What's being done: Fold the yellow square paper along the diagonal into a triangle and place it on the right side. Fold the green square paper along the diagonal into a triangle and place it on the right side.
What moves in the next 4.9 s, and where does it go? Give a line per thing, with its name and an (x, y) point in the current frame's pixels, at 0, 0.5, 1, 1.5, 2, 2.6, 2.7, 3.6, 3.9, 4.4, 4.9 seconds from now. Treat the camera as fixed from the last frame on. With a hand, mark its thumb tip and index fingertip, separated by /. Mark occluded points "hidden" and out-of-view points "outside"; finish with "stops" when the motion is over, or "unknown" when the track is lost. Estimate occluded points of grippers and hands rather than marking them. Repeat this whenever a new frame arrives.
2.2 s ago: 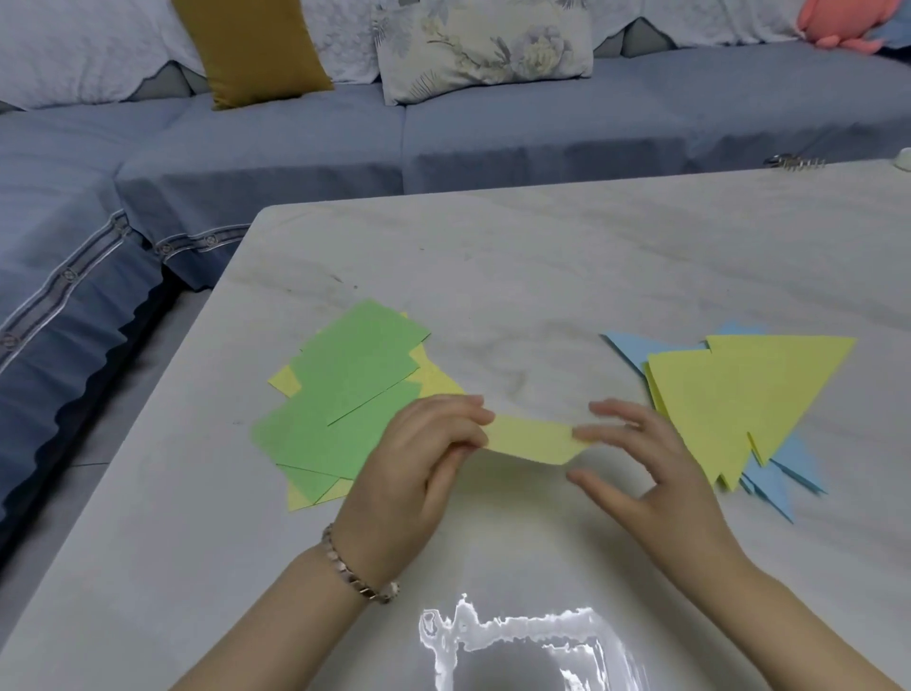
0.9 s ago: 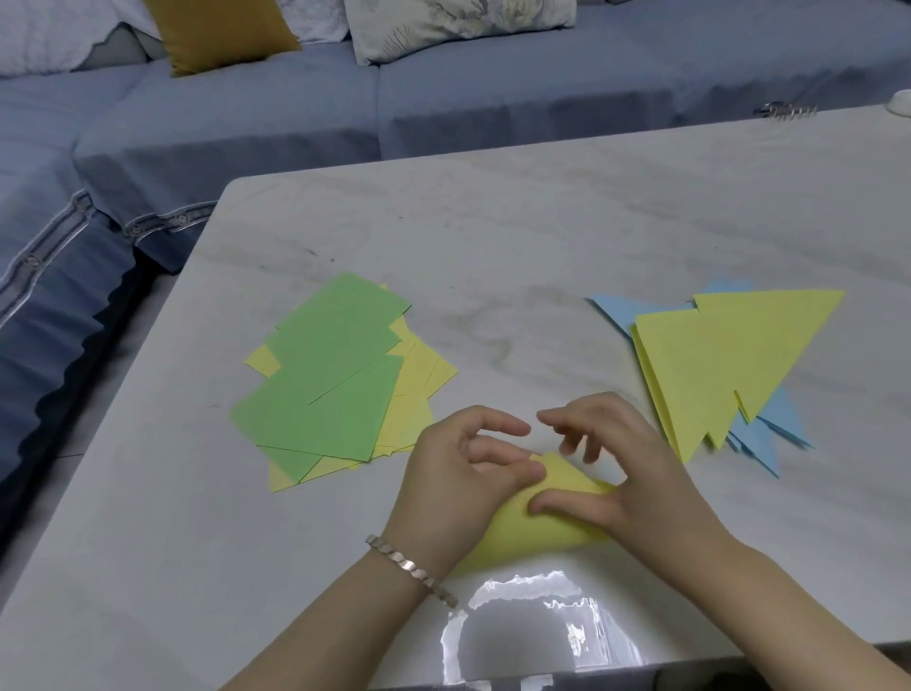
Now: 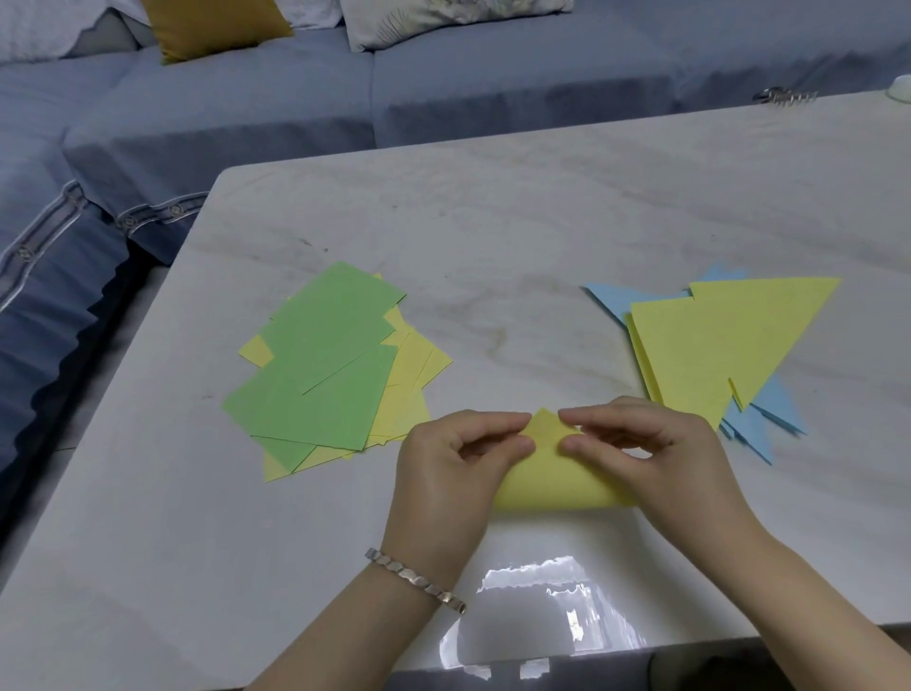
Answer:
yellow paper sheet: (551, 472) (549, 481) (546, 481) (541, 479) (511, 444) (528, 433) (530, 432) (529, 435) (527, 436) (600, 384) (655, 352)
green paper sheet: (326, 398) (326, 398) (326, 398) (326, 398) (326, 398) (326, 398) (326, 398) (326, 398) (326, 398) (326, 398) (334, 376)
left hand: (538, 436)/(547, 419) (535, 437)/(541, 414) (538, 425)/(542, 413) (529, 419)/(534, 411) (505, 391)/(514, 391) (502, 392)/(508, 389) (503, 393)/(508, 390) (501, 391)/(505, 388) (501, 392)/(505, 390) (463, 389)/(459, 372) (344, 397)/(340, 415)
right hand: (556, 448)/(551, 421) (549, 443)/(547, 412) (550, 432)/(541, 412) (545, 425)/(536, 413) (518, 399)/(512, 390) (558, 518)/(523, 476) (561, 516)/(528, 475) (538, 517)/(500, 480) (513, 539)/(455, 512) (622, 381)/(666, 344) (573, 445)/(551, 438)

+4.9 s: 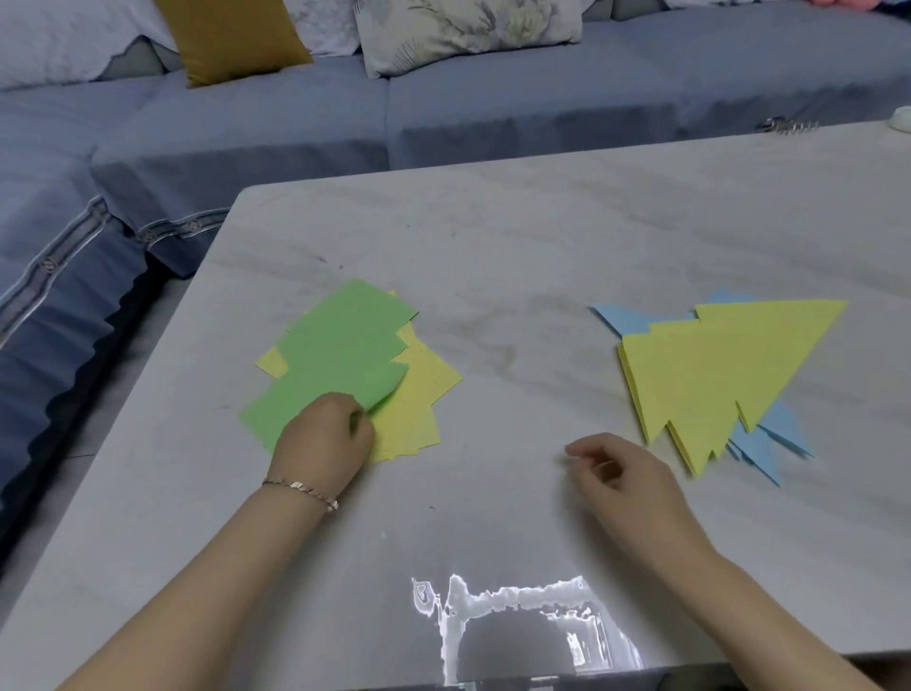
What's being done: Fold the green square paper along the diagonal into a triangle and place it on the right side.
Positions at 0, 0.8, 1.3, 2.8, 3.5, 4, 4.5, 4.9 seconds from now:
green paper sheet: (349, 389) (506, 489) (495, 474) (559, 494) (538, 486) (536, 447) (535, 451) (530, 453)
left hand: (358, 411)/(353, 427) (453, 421)/(445, 422) (478, 450)/(479, 447) (535, 459)/(554, 440) (544, 427)/(546, 420) (515, 409)/(521, 410) stops
right hand: (582, 462)/(560, 455) (561, 493)/(534, 498) (550, 512)/(523, 509) (557, 445)/(560, 426) (537, 429)/(537, 426) (517, 477)/(513, 475) (541, 493)/(535, 490) (615, 481)/(618, 473)

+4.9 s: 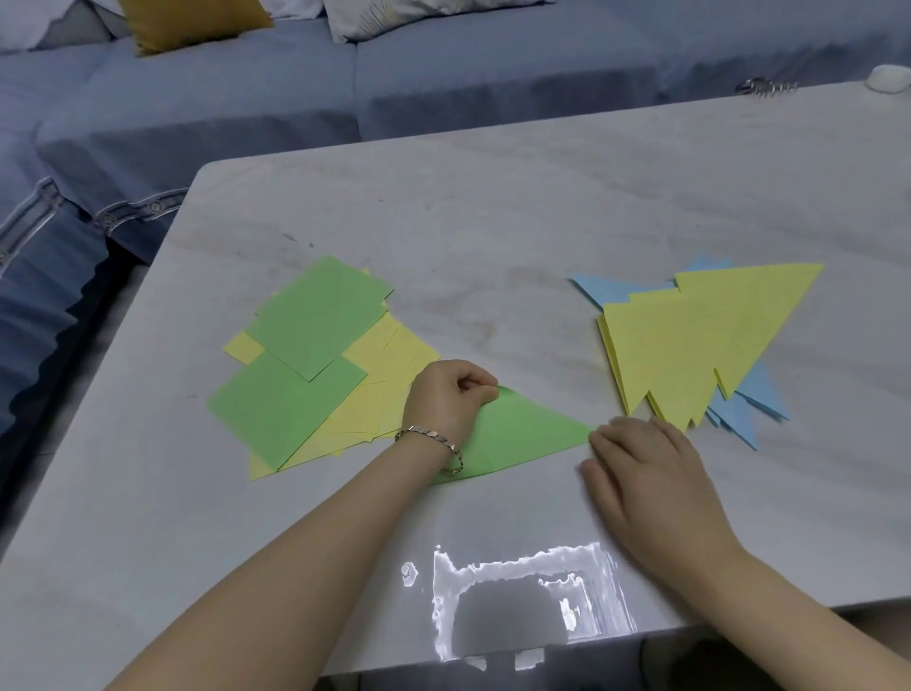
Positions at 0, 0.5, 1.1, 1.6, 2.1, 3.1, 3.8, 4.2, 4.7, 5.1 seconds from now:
green paper sheet: (510, 430) (509, 432) (534, 399) (649, 343) stops
green paper sheet: (316, 326) (316, 326) (316, 326) (316, 326) (322, 311) (492, 465) (519, 466) (519, 480) (521, 487) (495, 449)
left hand: (494, 387)/(497, 386) (494, 392)/(495, 385) (488, 374)/(489, 371) (344, 369)/(299, 334) (303, 380)/(308, 363) (477, 422)/(485, 426) (510, 426)/(508, 409) (511, 426)/(514, 414) (511, 427)/(510, 417) (501, 388)/(502, 392)
right hand: (596, 454)/(599, 445) (457, 510)/(448, 486) (544, 432)/(580, 380) (652, 370)/(658, 337) (527, 437)/(506, 424) (540, 481)/(522, 479) (520, 432)/(532, 405) (521, 435)/(522, 412) (529, 427)/(522, 417) (516, 402)/(505, 393)

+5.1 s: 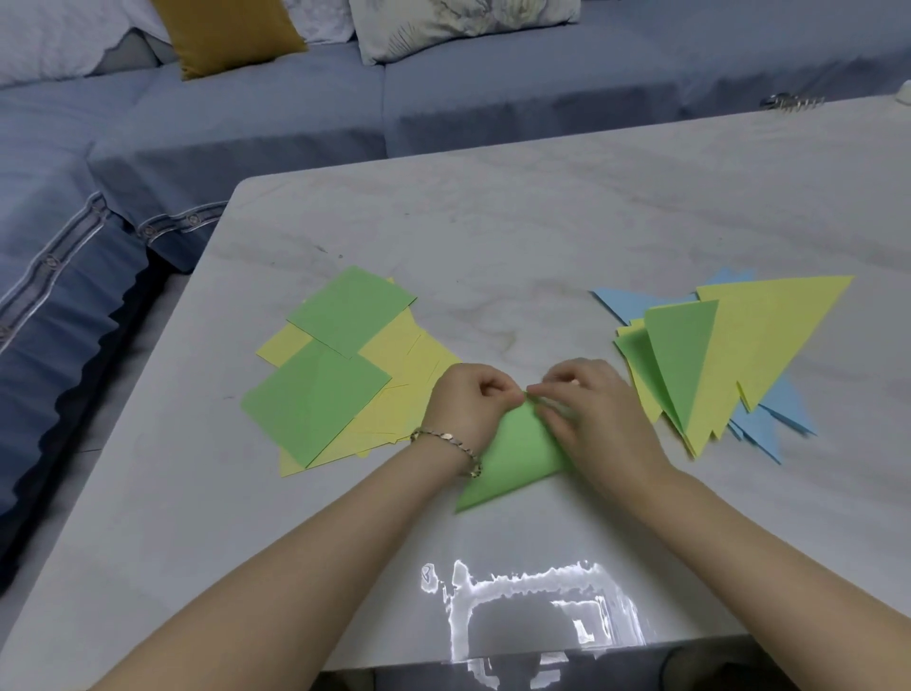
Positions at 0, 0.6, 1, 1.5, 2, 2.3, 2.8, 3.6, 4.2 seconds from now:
green paper sheet: (517, 453) (521, 423) (520, 424) (519, 420) (603, 375) (681, 347) (696, 345) stops
green paper sheet: (313, 402) (313, 402) (313, 402) (313, 402) (313, 402) (313, 394) (413, 387) (505, 462) (540, 461)
left hand: (522, 396)/(523, 399) (500, 385)/(503, 389) (500, 385)/(502, 389) (495, 384)/(497, 386) (502, 372)/(495, 365) (374, 399)/(329, 361) (388, 397)/(409, 386) (442, 392)/(460, 411) (510, 440)/(519, 445)
right hand: (537, 409)/(526, 400) (529, 462)/(530, 457) (569, 440)/(602, 428) (450, 528)/(450, 505) (602, 398)/(594, 372) (641, 407)/(636, 380) (525, 448)/(536, 370) (560, 480)/(532, 472) (553, 450)/(552, 449)

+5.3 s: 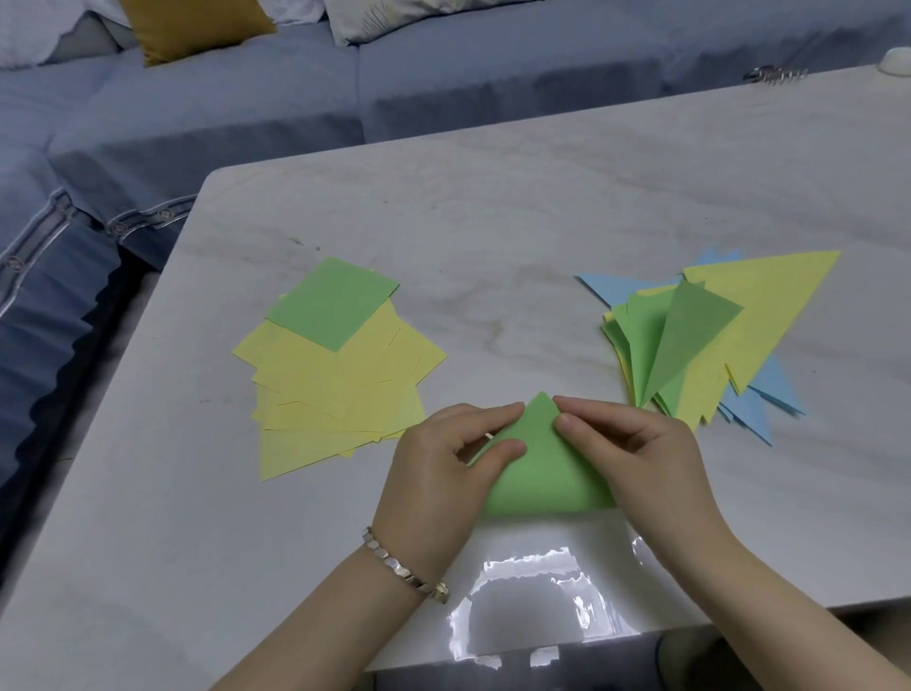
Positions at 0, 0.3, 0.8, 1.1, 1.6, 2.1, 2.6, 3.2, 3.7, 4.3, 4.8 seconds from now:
green paper sheet: (548, 467) (552, 474) (549, 472) (549, 475) (544, 488) (508, 416) (519, 409) (514, 409) (517, 406) (708, 302) (706, 330)
left hand: (525, 441)/(537, 404) (528, 447)/(539, 407) (526, 442)/(540, 407) (527, 442)/(538, 407) (524, 433)/(536, 415) (505, 364)/(511, 371) (487, 373)/(493, 382) (488, 371)/(492, 378) (486, 372)/(490, 378) (411, 402)/(370, 344) (385, 411)/(353, 367)
right hand: (549, 418)/(548, 401) (546, 416)/(551, 398) (544, 414)/(547, 399) (544, 417)/(545, 401) (539, 419)/(535, 408) (523, 397)/(516, 395) (513, 466)/(504, 455) (567, 422)/(582, 407) (471, 511)/(463, 491) (681, 330)/(687, 297) (556, 451)/(537, 444)

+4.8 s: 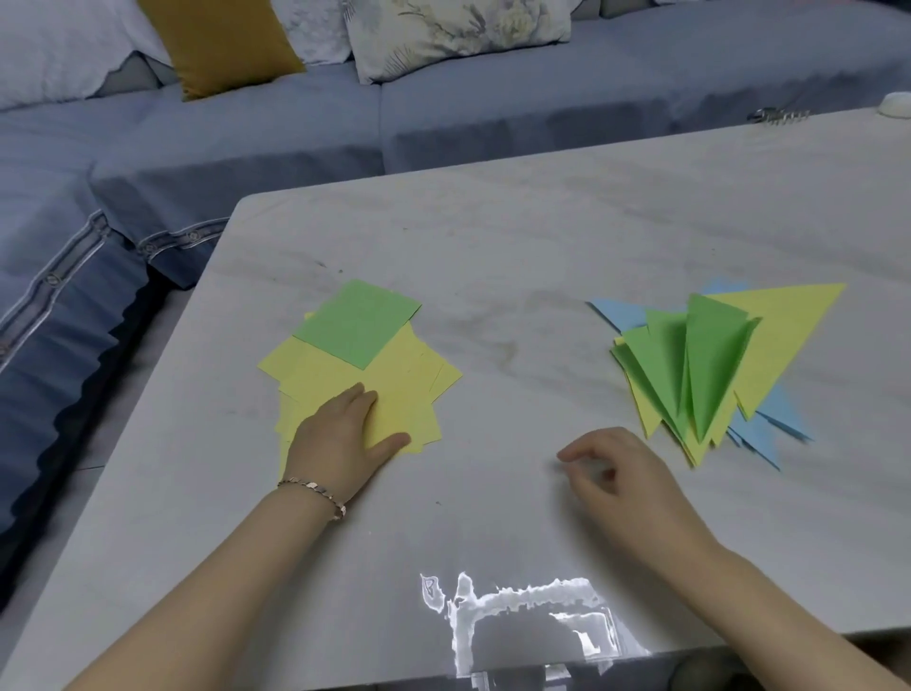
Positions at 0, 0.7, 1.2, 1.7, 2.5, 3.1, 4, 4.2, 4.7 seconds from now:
yellow paper sheet: (349, 388) (368, 379) (500, 435) (512, 479) (554, 492) (552, 492) (524, 441) stops
left hand: (403, 426)/(373, 383) (340, 392)/(351, 384) (433, 432)/(465, 423) (483, 457)/(498, 408) (536, 461)/(545, 432) (531, 457)/(541, 428) (504, 401)/(508, 403) stops
right hand: (568, 469)/(551, 461) (556, 464)/(538, 469) (555, 456)/(533, 445) (545, 511)/(528, 494) (554, 460)/(563, 439) (558, 450)/(558, 432) (509, 501)/(510, 488) (529, 494)/(529, 483) (552, 472)/(567, 455)

